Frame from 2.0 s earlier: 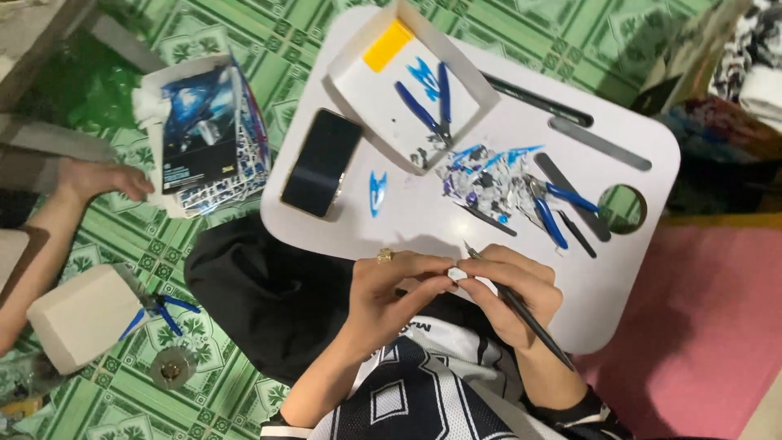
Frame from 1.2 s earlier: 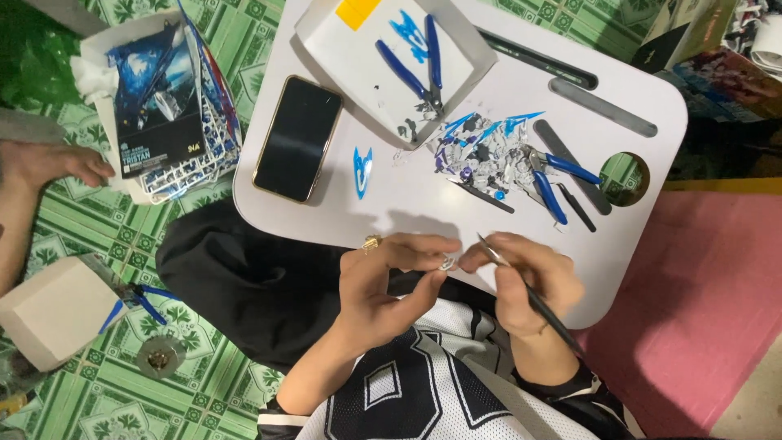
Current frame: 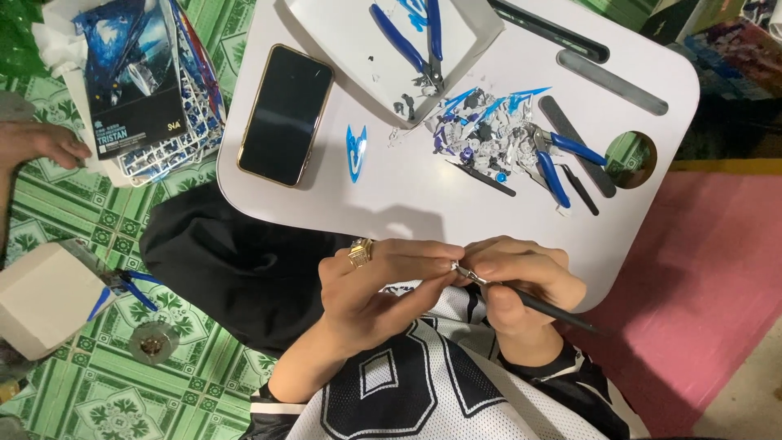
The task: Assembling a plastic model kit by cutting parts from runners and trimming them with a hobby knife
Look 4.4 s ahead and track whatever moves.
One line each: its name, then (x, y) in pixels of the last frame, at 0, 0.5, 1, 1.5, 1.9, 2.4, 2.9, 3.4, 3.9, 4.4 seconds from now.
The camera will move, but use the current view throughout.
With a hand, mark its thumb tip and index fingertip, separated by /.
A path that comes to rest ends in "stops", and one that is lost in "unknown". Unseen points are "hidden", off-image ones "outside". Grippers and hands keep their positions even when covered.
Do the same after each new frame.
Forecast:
black hobby knife: (530, 301) (534, 305) (578, 325) (578, 307) (577, 330) (607, 237) (569, 226) (592, 227) (593, 241) (690, 261)
small white plastic model part: (455, 265) (464, 277) (463, 285) (483, 286) (492, 302) hidden hidden hidden hidden hidden
left hand: (446, 282)/(445, 270) (453, 289)/(459, 282) (453, 291)/(456, 285) (464, 287)/(475, 295) (489, 313)/(498, 323) (433, 210)/(440, 206) (492, 165)/(492, 154) (367, 115)/(381, 110) (366, 90)/(372, 83) (535, 150)/(583, 151)
right hand: (490, 290)/(483, 270) (509, 295)/(487, 278) (564, 306)/(528, 277) (562, 286)/(535, 251) (555, 322)/(533, 298) (569, 198)/(560, 180) (538, 185)/(529, 175) (567, 195)/(548, 177) (567, 204)/(544, 189) (629, 206)/(601, 195)

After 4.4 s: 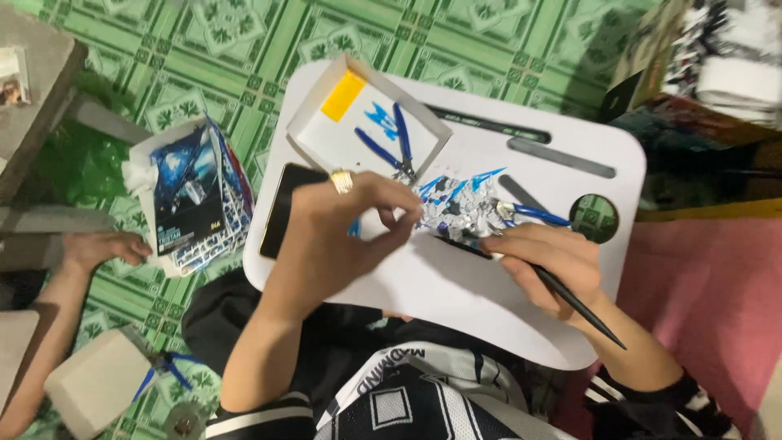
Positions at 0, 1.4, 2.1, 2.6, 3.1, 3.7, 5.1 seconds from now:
black hobby knife: (556, 286) (605, 245) (588, 242) (588, 241) (608, 236) (593, 228) (598, 249)
small white plastic model part: (419, 210) (499, 179) (498, 177) (500, 176) (505, 177) (516, 181) (500, 176)
left hand: (415, 215)/(422, 212) (482, 195)/(490, 180) (481, 198)/(485, 178) (487, 197)/(488, 177) (490, 193)/(498, 183) (492, 202)/(504, 182) (487, 200)/(491, 172)
right hand: (507, 250)/(488, 244) (538, 231)/(543, 197) (529, 234)/(530, 197) (524, 227)/(528, 199) (543, 204)/(545, 181) (511, 201)/(541, 179) (523, 225)/(537, 188)

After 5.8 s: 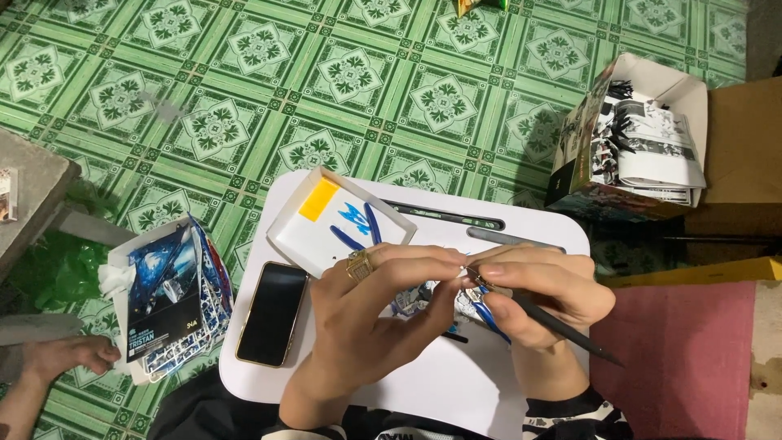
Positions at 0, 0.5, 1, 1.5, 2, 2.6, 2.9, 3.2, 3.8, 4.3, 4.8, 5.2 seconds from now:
black hobby knife: (546, 319) (546, 316) (549, 307) (547, 303) (544, 309) (560, 310) (567, 316) (553, 321) (548, 321) (541, 324) (534, 325) (531, 324)
left hand: (456, 288)/(458, 269) (453, 285)/(457, 266) (451, 284)/(455, 268) (455, 282)/(460, 269) (473, 295)/(459, 262) (465, 288)/(460, 270) (462, 285)/(459, 268) (453, 285)/(458, 266) (461, 285)/(455, 268) (449, 280)/(440, 270) (444, 279)/(438, 279) (444, 280)/(438, 281)
right hand: (483, 303)/(487, 271) (481, 300)/(485, 269) (500, 280)/(498, 255) (474, 280)/(494, 252) (472, 277)/(496, 257) (514, 284)/(521, 253) (520, 290)/(510, 266) (507, 311)/(504, 281) (496, 310)/(504, 284) (488, 312)/(495, 284) (478, 311)/(487, 282) (474, 310)/(481, 281)

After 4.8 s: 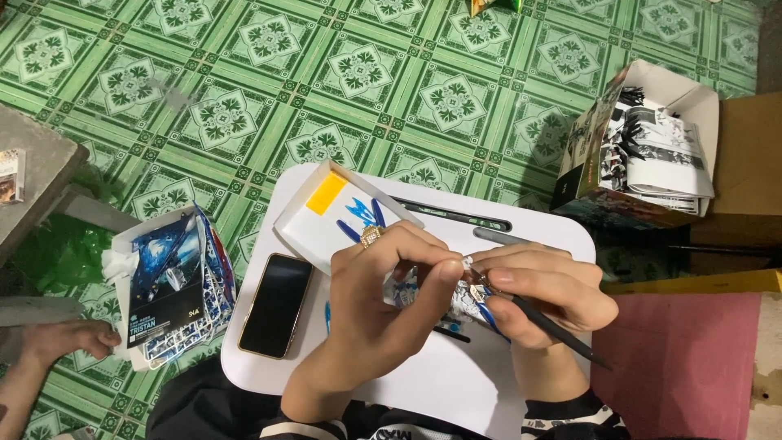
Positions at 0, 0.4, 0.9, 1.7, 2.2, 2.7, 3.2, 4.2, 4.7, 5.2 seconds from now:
black hobby knife: (542, 321) (539, 321) (542, 318) (547, 319) (553, 321) (513, 305) (492, 350) (465, 335) (467, 332) (464, 322)
small white plastic model part: (467, 262) (470, 263) (471, 261) (477, 262) (481, 266) (444, 291) hidden hidden hidden hidden
left hand: (457, 271)/(452, 272) (457, 273)/(451, 273) (465, 278)/(455, 267) (469, 273)/(466, 257) (470, 276)/(465, 260) (412, 334)/(402, 326) outside (31, 294)/(99, 305) (48, 294)/(119, 317) (270, 360)/(255, 353)
right hand: (487, 306)/(497, 278) (483, 305)/(491, 277) (492, 304)/(502, 276) (500, 307)/(506, 279) (509, 312)/(508, 282) (468, 280)/(468, 253) (438, 315)/(432, 308) (437, 311)/(434, 302) (439, 309)/(436, 301) (438, 295)/(433, 296)

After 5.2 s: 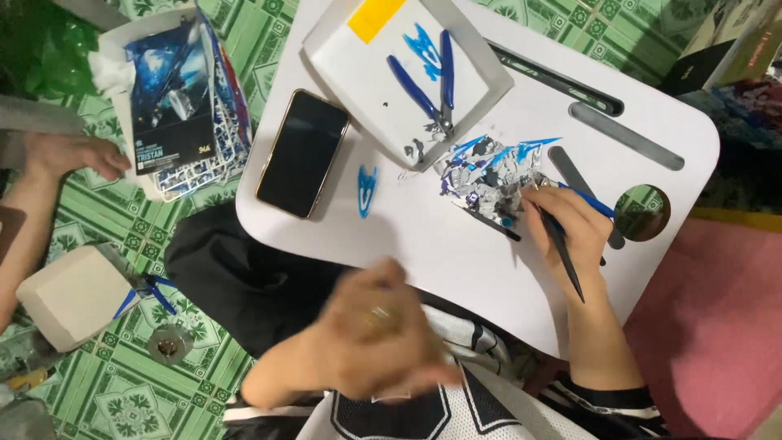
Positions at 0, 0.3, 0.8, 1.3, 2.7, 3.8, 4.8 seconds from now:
black hobby knife: (558, 242) (557, 241) (557, 239) (563, 240) (658, 330) outside (637, 407)
small white plastic model part: hidden hidden hidden hidden (478, 316) outside outside
left hand: (300, 242)/(283, 232) (393, 166)/(402, 160) (390, 137)/(401, 135) (405, 140)/(406, 134) (465, 312)/(483, 316) outside outside
right hand: (528, 200)/(521, 199) (529, 198)/(522, 193) (532, 195)/(526, 195) (538, 196)/(531, 194) (583, 283)/(577, 266) (538, 426)/(536, 393) (525, 371)/(525, 353)

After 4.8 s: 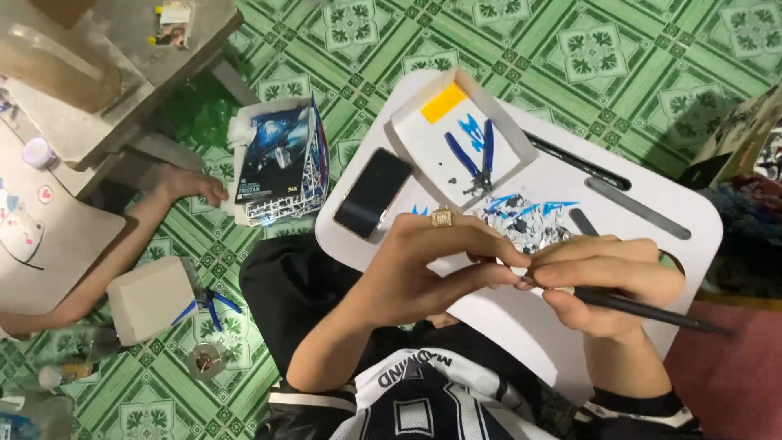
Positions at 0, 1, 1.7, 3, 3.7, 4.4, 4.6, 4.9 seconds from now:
black hobby knife: (623, 304) (611, 300) (613, 305) (609, 305) stops
left hand: (510, 281)/(516, 266) (501, 275)/(508, 263) (503, 277)/(511, 265) (498, 281)/(508, 267) stops
right hand: (546, 292)/(546, 271) (535, 287)/(538, 266) (538, 293)/(541, 271) (535, 290)/(535, 272) (533, 293)/(532, 276) (532, 291)/(529, 272) (528, 292)/(526, 276) (533, 297)/(533, 280)

